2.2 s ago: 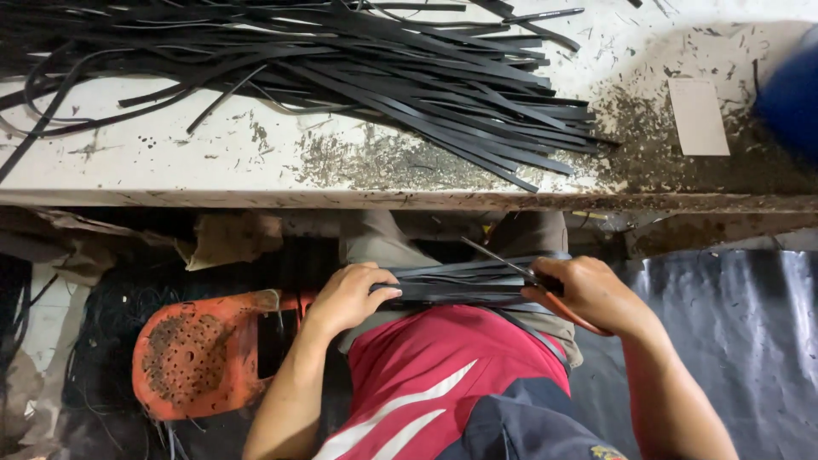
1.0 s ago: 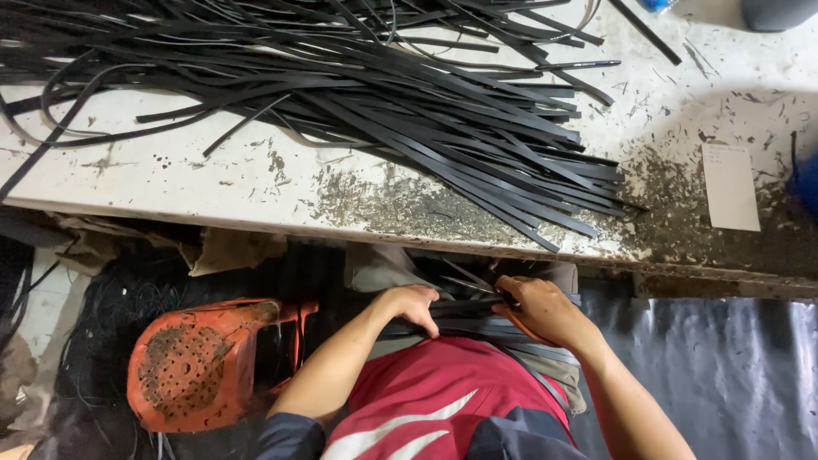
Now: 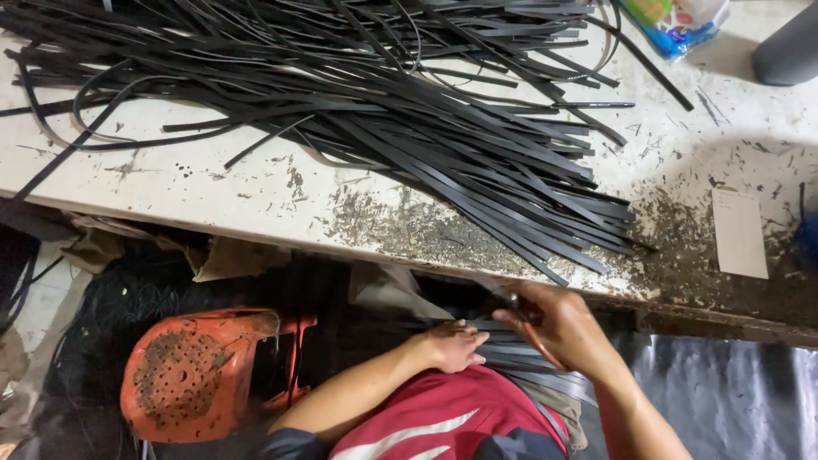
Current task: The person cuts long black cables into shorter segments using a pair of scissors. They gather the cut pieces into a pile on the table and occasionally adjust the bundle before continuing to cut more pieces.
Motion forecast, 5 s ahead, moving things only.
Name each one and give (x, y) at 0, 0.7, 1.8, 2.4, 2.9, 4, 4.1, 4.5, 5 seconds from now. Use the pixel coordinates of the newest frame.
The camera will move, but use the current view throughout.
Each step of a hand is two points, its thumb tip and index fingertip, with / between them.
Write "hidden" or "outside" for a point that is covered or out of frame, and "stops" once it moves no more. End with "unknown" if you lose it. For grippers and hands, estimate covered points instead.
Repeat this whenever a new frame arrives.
orange-handled scissors: (519, 310) (544, 161) (613, 139) stops
smaller bundle of black strips: (492, 348) (471, 327) stops
large bundle of black strips: (358, 121) (358, 121) (382, 114) (351, 119) (340, 118) (320, 140) (313, 140) (320, 155) (317, 158)
curled black strip: hidden hidden hidden hidden hidden (383, 56) (383, 56) (383, 56) (448, 90)
left hand: (485, 361)/(487, 336) (472, 212)/(474, 179) (492, 189)/(482, 159) (440, 183)/(455, 164) (445, 166)/(447, 149) (432, 154)/(421, 142) (416, 129)/(401, 113) (403, 148)/(403, 144) (409, 168)/(406, 174)
right hand: (498, 323)/(500, 297) (529, 182)/(542, 144) (499, 125)/(500, 107) (449, 173)/(449, 144) (443, 171)/(437, 139) (426, 226)/(423, 197) (432, 225)/(416, 183) (441, 237)/(418, 190) (429, 191)/(457, 180)

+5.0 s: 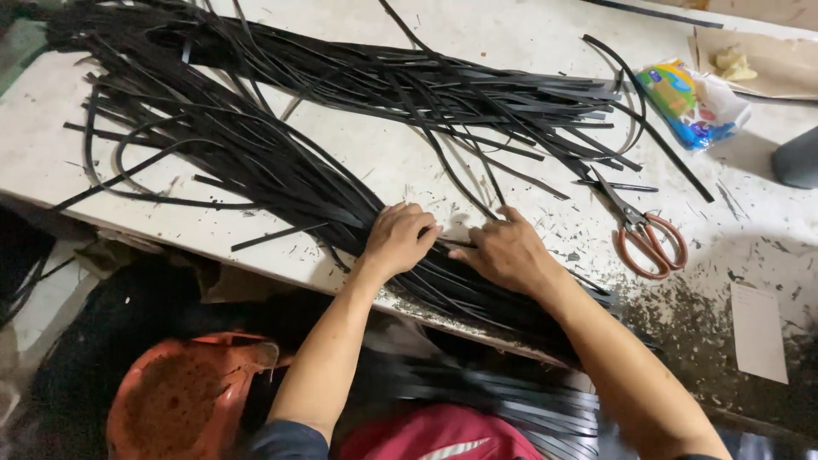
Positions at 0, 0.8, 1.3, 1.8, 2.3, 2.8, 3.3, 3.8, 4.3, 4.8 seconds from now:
large bundle of black strips: (351, 217) (366, 216) (358, 248) (347, 257) (373, 250) (373, 250) (373, 250) (373, 250) (339, 245) (352, 244)
single long black strip: (428, 134) (428, 134) (428, 134) (443, 174) (444, 177) (425, 202) (412, 206) (382, 199) (332, 209) (359, 218)
curled black strip: (486, 172) (572, 199) stops
left hand: (435, 230)/(431, 234) (444, 235)/(436, 238) (402, 212)/(371, 228) (395, 220)/(381, 217) (458, 201)/(465, 186) (461, 208)/(460, 208) (454, 214)/(453, 211) (351, 181)/(361, 180) (273, 169)/(239, 178) (290, 176)/(250, 178)
right hand: (453, 255)/(480, 247) (466, 305)/(483, 258) (495, 334)/(509, 274) (504, 248)/(519, 230) (503, 248)/(510, 227) (516, 245)/(515, 243) (515, 250)/(512, 250) (526, 256)/(524, 246) (483, 269)/(479, 257) (501, 252)/(514, 243)

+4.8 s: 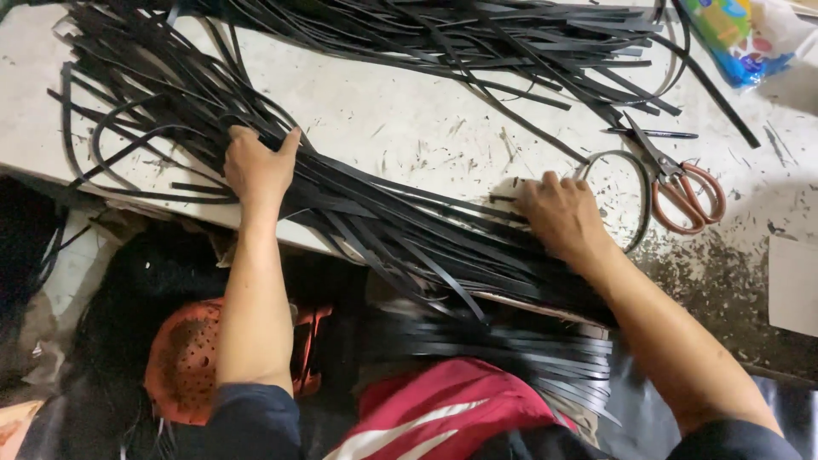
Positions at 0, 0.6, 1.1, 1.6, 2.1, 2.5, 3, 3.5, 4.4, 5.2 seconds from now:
large bundle of black strips: (364, 204) (338, 203) (338, 203) (338, 203) (338, 203) (338, 203) (338, 203) (364, 215) (370, 218) (391, 215)
large bundle of black strips: (435, 32) (435, 32) outside outside outside outside (623, 123) stops
left hand: (295, 133)/(252, 137) (308, 137)/(309, 99) (338, 35)/outside outside outside (343, 4)/outside (337, 128)/(324, 102) (295, 153)/(277, 146) (473, 276)/(475, 297) (372, 268)/(371, 175)
right hand: (521, 207)/(535, 196) (420, 126)/(403, 83) (447, 49)/(433, 17) outside outside (478, 5)/outside (476, 136)/(471, 106) (472, 323)/(484, 226) (462, 324)/(478, 224) (548, 272)/(534, 233)

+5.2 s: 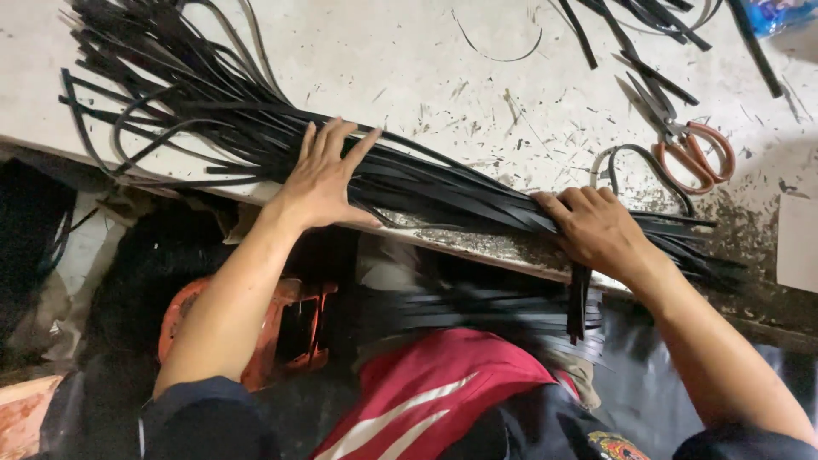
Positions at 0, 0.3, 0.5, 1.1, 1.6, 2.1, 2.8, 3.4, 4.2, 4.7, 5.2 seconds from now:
smaller bundle of black strips: (479, 313) (479, 313) (479, 313) (479, 313) (479, 313) (479, 313) (479, 313) (479, 313) (495, 308) (487, 321) (492, 330)
large bundle of black strips: (396, 176) (394, 171) (398, 174) (399, 182) (394, 180) (395, 181) (405, 182) (398, 154) (448, 170) stops
left hand: (378, 229)/(376, 133) (335, 204)/(330, 110) (328, 200)/(324, 118) (329, 202)/(311, 133) (278, 191)/(253, 101) (443, 332)/(453, 271) (441, 269)/(426, 263) (355, 177)/(336, 154) (487, 331)/(482, 288) (490, 342)/(488, 311) (487, 353)/(478, 319)
right hand: (555, 233)/(541, 194) (564, 237)/(552, 194) (567, 237)/(554, 195) (583, 238)/(561, 189) (563, 240)/(561, 189) (546, 269)/(558, 176) (540, 262)/(561, 189) (561, 232)/(555, 185) (501, 294)/(492, 271) (485, 324)/(486, 292) (494, 352)/(491, 315)

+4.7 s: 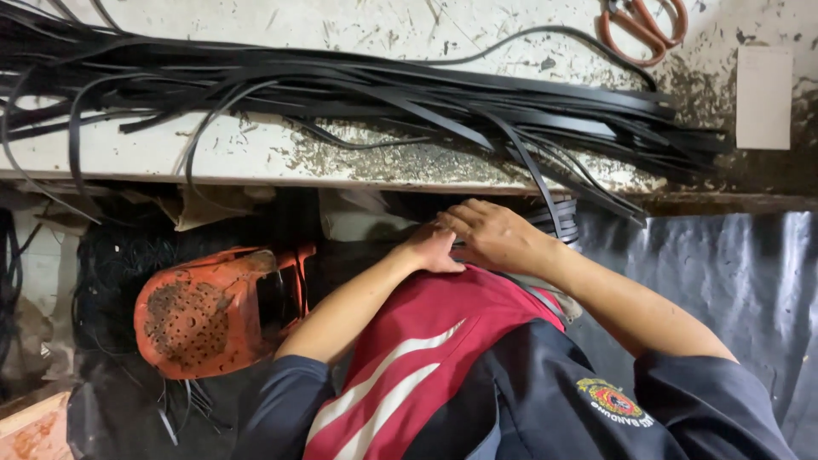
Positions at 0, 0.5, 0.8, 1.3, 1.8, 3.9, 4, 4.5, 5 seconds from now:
smaller bundle of black strips: (454, 249) (463, 256) (460, 256) (454, 251) (437, 279) outside outside outside outside
left hand: (466, 269)/(460, 238) (463, 280)/(451, 249) (458, 285)/(447, 252) (442, 273)/(448, 249) (393, 296)/(398, 262) outside outside outside outside
right hand: (447, 253)/(441, 221) (469, 278)/(461, 242) (471, 275)/(468, 254) (465, 270)/(462, 251) (486, 311)/(476, 264) outside outside outside outside

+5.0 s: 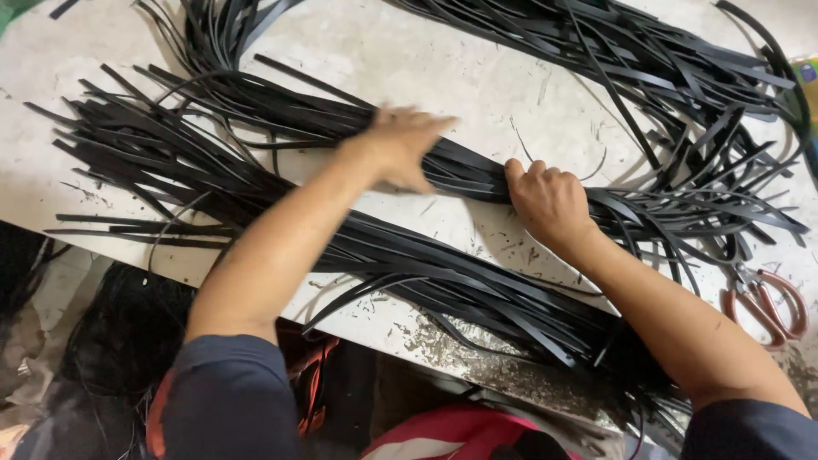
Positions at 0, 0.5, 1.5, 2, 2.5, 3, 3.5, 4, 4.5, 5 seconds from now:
orange-handled scissors: (749, 282) (749, 282) (749, 282) (749, 282) (749, 282) (729, 288) (790, 354) (770, 388) (702, 361) (655, 383)
smaller bundle of black strips: (441, 164) (504, 189) (516, 215) stops
large bundle of black strips: (377, 256) (377, 256) (462, 285) (459, 295) (487, 315) (480, 306) (470, 296) stops
curled black strip: hidden hidden (730, 351) (730, 351) (730, 351) (730, 351) (709, 360) (730, 400) (702, 393) (747, 349)
left hand: (434, 203)/(458, 121) (458, 200)/(472, 162) (490, 382)/(518, 281) (482, 373)/(507, 298) (603, 360)/(589, 315) (605, 358)/(614, 338) (630, 318)/(628, 302) (673, 383)/(659, 380) (666, 403)/(655, 392) (628, 428)/(630, 433)
right hand: (530, 185)/(525, 186) (580, 241)/(572, 187) (554, 409)/(574, 293) (544, 385)/(562, 316) (708, 324)/(713, 314) (773, 331)/(776, 299) outside (775, 459)/(799, 400) (691, 411)/(739, 380) (648, 433)/(674, 391)

